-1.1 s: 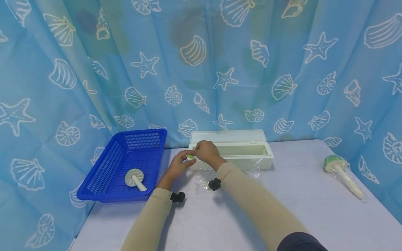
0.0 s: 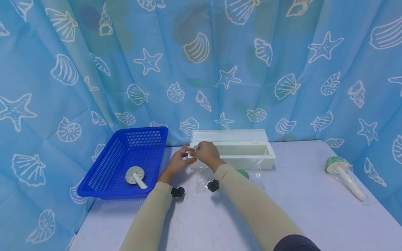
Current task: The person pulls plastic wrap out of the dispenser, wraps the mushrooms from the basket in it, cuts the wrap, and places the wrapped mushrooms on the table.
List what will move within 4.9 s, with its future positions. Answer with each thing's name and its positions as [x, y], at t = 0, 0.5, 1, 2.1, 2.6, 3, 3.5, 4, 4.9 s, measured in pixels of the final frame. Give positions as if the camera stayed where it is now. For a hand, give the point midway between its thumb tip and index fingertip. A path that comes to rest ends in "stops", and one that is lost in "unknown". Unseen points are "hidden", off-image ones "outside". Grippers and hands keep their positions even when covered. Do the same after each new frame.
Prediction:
small green slide cutter: hidden hidden [196, 154] [199, 153] [208, 154] [207, 154] [208, 155] [229, 154] [268, 157]
right hand: [198, 153] [199, 153] [201, 153] [204, 153] [210, 153] [209, 154] [211, 153] [230, 152] [267, 153]

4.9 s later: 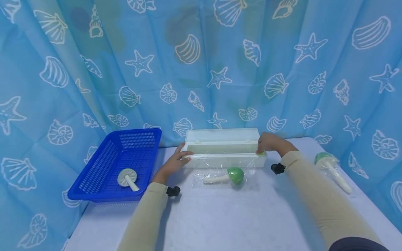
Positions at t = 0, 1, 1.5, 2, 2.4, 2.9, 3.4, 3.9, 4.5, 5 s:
clear plastic wrap sheet: [224, 171] [224, 171] [225, 170] [226, 174] [226, 173] [228, 174] [227, 172] [224, 174] [219, 180] [223, 178]
left hand: [196, 155] [190, 155] [196, 161] [200, 166] [200, 167] [202, 167] [202, 161] [203, 165] [210, 186] [212, 174]
right hand: [258, 150] [270, 148] [261, 156] [262, 164] [264, 155] [264, 165] [259, 154] [246, 165] [234, 180] [243, 165]

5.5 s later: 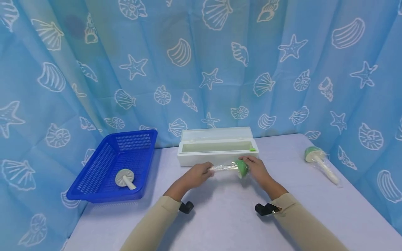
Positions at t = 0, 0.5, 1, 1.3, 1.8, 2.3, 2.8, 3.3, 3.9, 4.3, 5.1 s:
green-capped toy mushroom: [232, 167] [238, 165] [235, 167] [235, 168] [234, 170] [231, 174] [230, 172] [228, 175] [227, 175] [230, 175] [225, 164]
clear plastic wrap sheet: [229, 168] [234, 167] [232, 168] [232, 169] [231, 171] [229, 174] [229, 172] [228, 176] [227, 175] [229, 177] [225, 166]
left hand: [217, 170] [227, 174] [226, 171] [226, 174] [227, 180] [222, 177] [221, 176] [219, 188] [221, 186] [216, 187] [224, 189]
right hand: [243, 156] [247, 149] [243, 151] [239, 151] [239, 154] [232, 158] [234, 158] [230, 161] [231, 155] [236, 151] [227, 168]

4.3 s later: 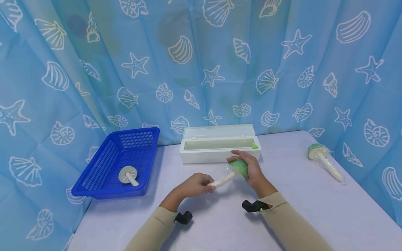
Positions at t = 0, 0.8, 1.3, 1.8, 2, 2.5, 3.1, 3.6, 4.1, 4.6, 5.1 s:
green-capped toy mushroom: [232, 173] [226, 162] [264, 157] [297, 161] [303, 162] [301, 161] [299, 157] stops
small green slide cutter: [254, 146] [254, 146] [254, 146] [254, 146] [254, 146] [254, 146] [254, 146] [254, 146] [254, 146] [250, 142] [232, 145]
clear plastic wrap sheet: [230, 174] [226, 164] [263, 159] [298, 162] [303, 163] [302, 163] [299, 158] stops
left hand: [217, 184] [225, 187] [215, 182] [212, 180] [212, 180] [212, 181] [198, 167] [184, 150] stops
right hand: [238, 149] [229, 166] [267, 161] [302, 161] [307, 162] [305, 162] [297, 154] [259, 149] [255, 144] [253, 145] [236, 146]

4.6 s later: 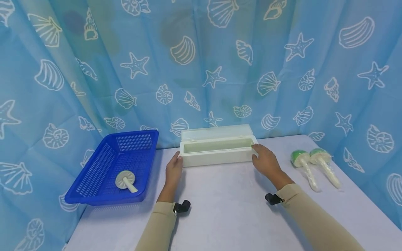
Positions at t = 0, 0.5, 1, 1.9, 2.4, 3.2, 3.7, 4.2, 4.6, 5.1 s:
small green slide cutter: [252, 146] [234, 149] [196, 152] [182, 152] stops
left hand: [183, 152] [183, 151] [183, 151] [184, 151] [196, 146] [197, 148] [195, 146] [192, 144] stops
right hand: [255, 149] [237, 150] [203, 154] [221, 146] [249, 142] [248, 140] [247, 140] [249, 142] [250, 138] [254, 139]

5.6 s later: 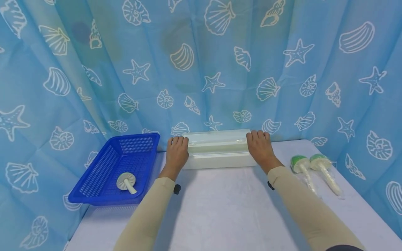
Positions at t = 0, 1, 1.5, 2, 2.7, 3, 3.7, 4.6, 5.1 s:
clear plastic wrap sheet: [218, 145] [218, 141] [218, 139] [218, 136] [218, 132] [218, 130] [218, 127] [217, 122] [218, 118]
left hand: [188, 142] [186, 131] [186, 128] [184, 123] [185, 117] [185, 114] [181, 108] [177, 97] [177, 90]
right hand: [253, 138] [255, 126] [255, 123] [255, 118] [257, 112] [258, 109] [259, 102] [261, 89] [264, 82]

